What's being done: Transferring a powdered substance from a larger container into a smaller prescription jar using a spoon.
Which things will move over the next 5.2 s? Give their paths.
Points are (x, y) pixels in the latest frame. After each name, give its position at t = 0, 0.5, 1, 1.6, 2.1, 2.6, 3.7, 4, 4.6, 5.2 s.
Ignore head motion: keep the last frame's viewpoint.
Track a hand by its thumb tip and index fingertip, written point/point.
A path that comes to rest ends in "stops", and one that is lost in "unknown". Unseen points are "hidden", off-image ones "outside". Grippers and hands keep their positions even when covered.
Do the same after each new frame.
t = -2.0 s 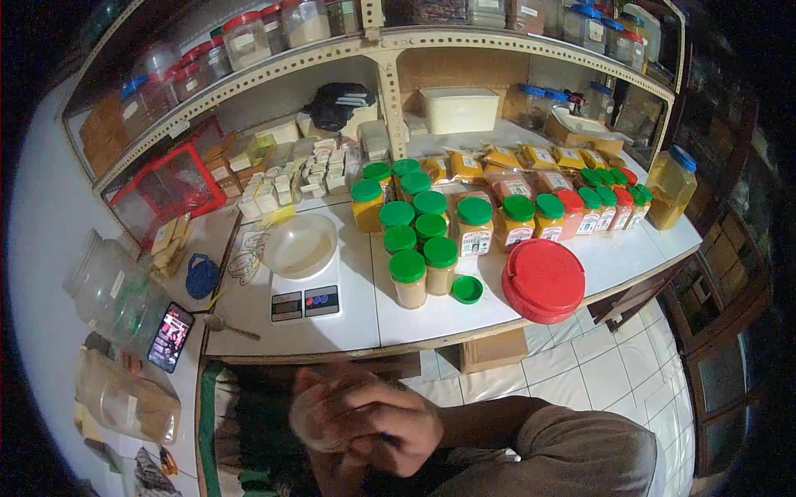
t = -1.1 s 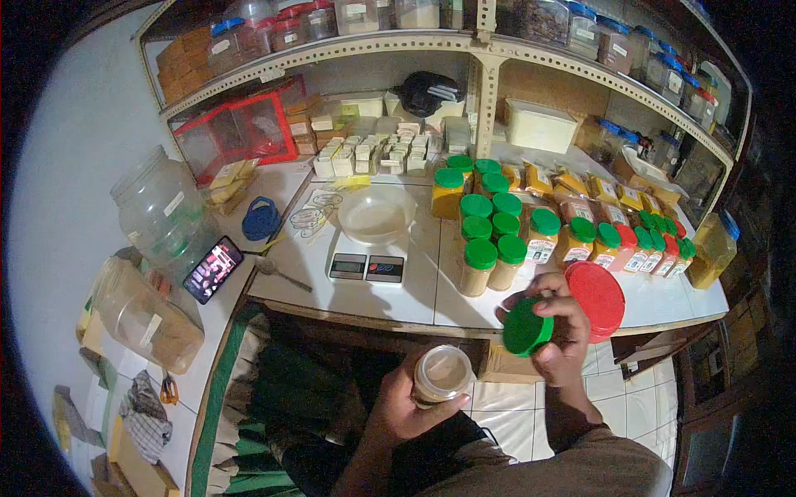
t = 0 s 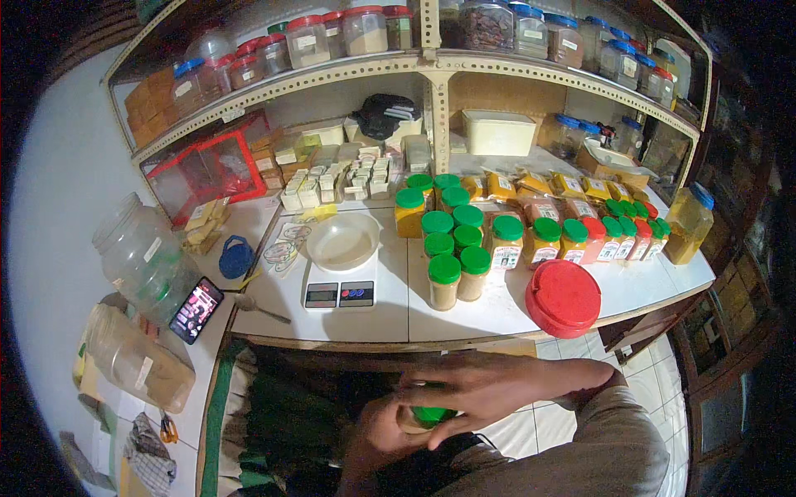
small clear jar of tan powder: (420, 416) (417, 408) (413, 400) (439, 424) (461, 398) (467, 388) (495, 278) (492, 273) (455, 285) (366, 314)
green screw lid: (433, 411) (459, 480) (403, 402) (440, 421) (460, 399) (463, 389) (500, 260) (492, 251) (457, 263) (367, 292)
left hand: (437, 426)/(422, 394) (469, 420)/(464, 398) (444, 411)/(429, 383) (456, 442)/(465, 409) (475, 428)/(474, 384) (486, 403)/(469, 367) (383, 449)/(370, 413) (448, 307)/(419, 252) (458, 289)/(432, 238) unknown
right hand: (431, 441)/(400, 404) (457, 489)/(425, 470) (403, 436)/(403, 396) (439, 427)/(414, 397) (456, 420)/(442, 386) (458, 406)/(455, 372) (504, 274)/(495, 243) (487, 287)/(476, 238) (461, 288)/(450, 247) (181, 209)/(161, 176)

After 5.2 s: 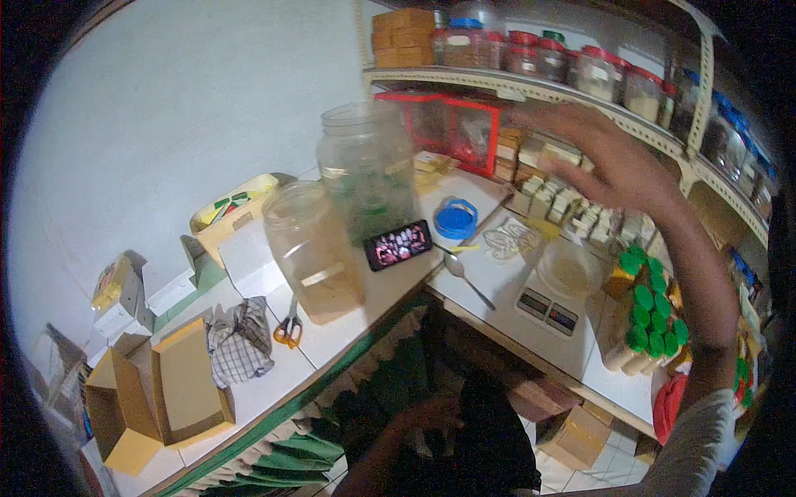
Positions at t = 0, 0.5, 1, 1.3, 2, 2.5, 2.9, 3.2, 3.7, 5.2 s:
small empty clear jar: hidden hidden hidden hidden hidden hidden hidden (381, 84) (480, 254) (465, 483)
green screw lid: hidden hidden hidden hidden hidden hidden hidden (379, 100) (405, 230) hidden
right hand: (542, 166)/(525, 118) (370, 125)/(376, 119) (387, 116)/(387, 101) (387, 106)/(385, 90) (412, 54)/(403, 36) (294, 62)/(280, 51) (286, 84)/(268, 78) (395, 58)/(371, 47) (478, 281)/(493, 262) outside

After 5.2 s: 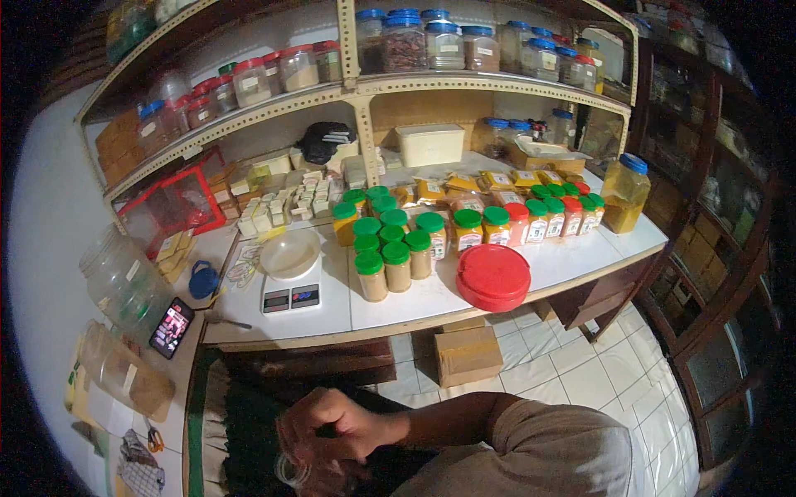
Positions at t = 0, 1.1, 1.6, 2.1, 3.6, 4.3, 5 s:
small empty clear jar: (295, 467) (360, 456) (354, 452) (325, 467) (354, 439) (340, 427) (209, 464)
green screw lid: hidden hidden hidden (327, 445) (425, 304) stops
small clear inner cap: hidden hidden (354, 449) (408, 362) (423, 293) stops
left hand: (338, 419)/(323, 396) (360, 453)/(348, 436) (373, 465)/(342, 426) (353, 482)/(346, 453) (387, 458)/(361, 421) (362, 430)/(332, 414) (239, 475)/(206, 450)
right hand: (317, 467)/(326, 460) (386, 473)/(350, 465) (383, 459)/(364, 456) (422, 381)/(423, 373) (421, 325)/(407, 310) (347, 446)/(314, 411) (112, 364)/(91, 332)

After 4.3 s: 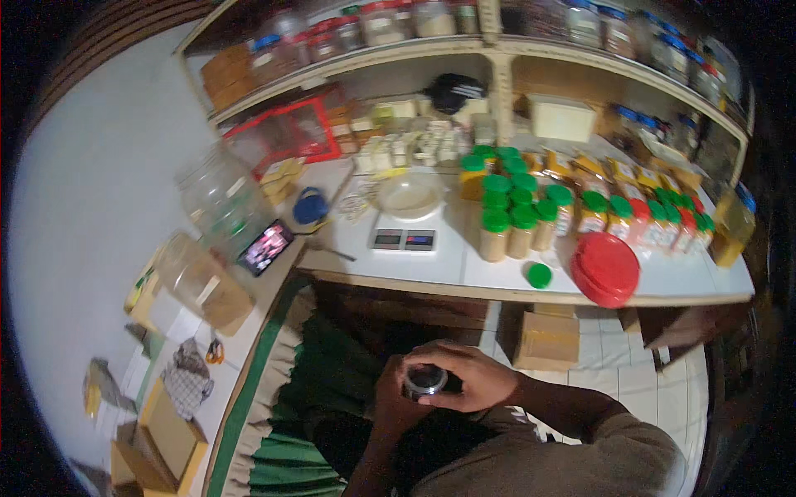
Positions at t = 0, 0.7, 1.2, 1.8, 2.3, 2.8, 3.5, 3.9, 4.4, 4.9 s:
small empty clear jar: (424, 381) (270, 388) (220, 398) (304, 398) (331, 386) (294, 393) (304, 372) (309, 354) (313, 367) (291, 383)
large square plastic container of tan powder: (204, 283) (200, 283) (214, 283) (363, 354) (389, 372) (391, 374) (419, 372) (416, 379) (413, 385) (405, 384)
left hand: (441, 390)/(417, 366) (298, 406)/(272, 374) (249, 404)/(220, 379) (327, 408)/(308, 383) (352, 397)/(337, 372) (322, 384)/(308, 375) (325, 365)/(314, 358) (324, 356)/(313, 342) (328, 373)/(317, 356) (299, 390)/(303, 369)
right hand: (426, 403)/(408, 360) (193, 273)/(176, 241) (226, 303)/(221, 270) (417, 367)/(421, 353) (430, 384)/(432, 373) (437, 371)/(449, 359) (472, 367)/(478, 352) (477, 378)/(481, 366) (476, 384)/(471, 374) (478, 384)/(458, 360)

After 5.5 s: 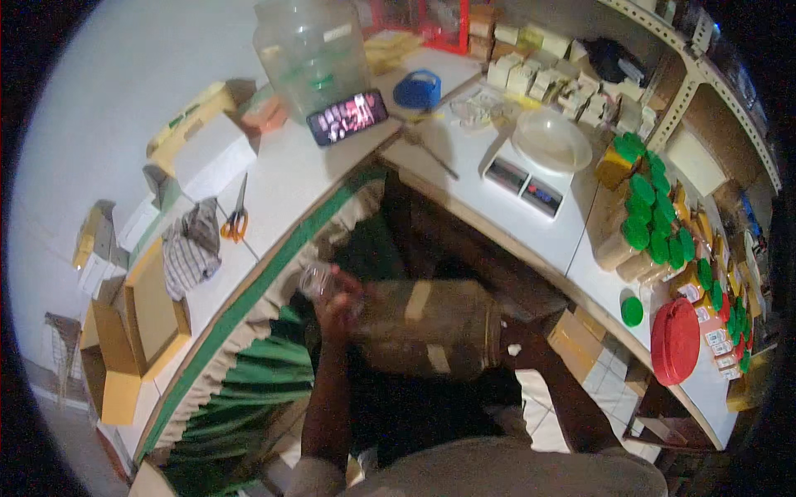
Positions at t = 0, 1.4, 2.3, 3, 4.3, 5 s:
small empty clear jar: (325, 285) (365, 300) (370, 292) (374, 298) (368, 303) (367, 305)
large square plastic container of tan powder: (429, 328) (416, 343) (422, 343) (419, 345) stops
left hand: (341, 302)/(336, 268) (391, 316)/(377, 283) (393, 309)/(383, 278) (392, 312)/(384, 280) (391, 320)/(378, 289) (386, 319)/(377, 287)
right hand: (499, 359)/(493, 346) (464, 347)/(459, 340) (447, 156)/(454, 158) (418, 350)/(416, 334) (423, 363)/(419, 344) (401, 349)/(392, 331)

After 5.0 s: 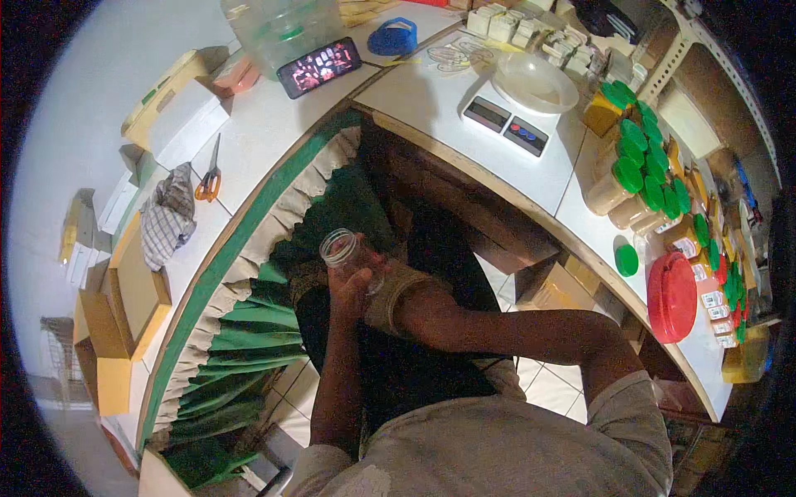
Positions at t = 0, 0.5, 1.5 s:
right hand: (384, 300)/(375, 283) (396, 289)/(379, 285) (366, 280)/(351, 269)

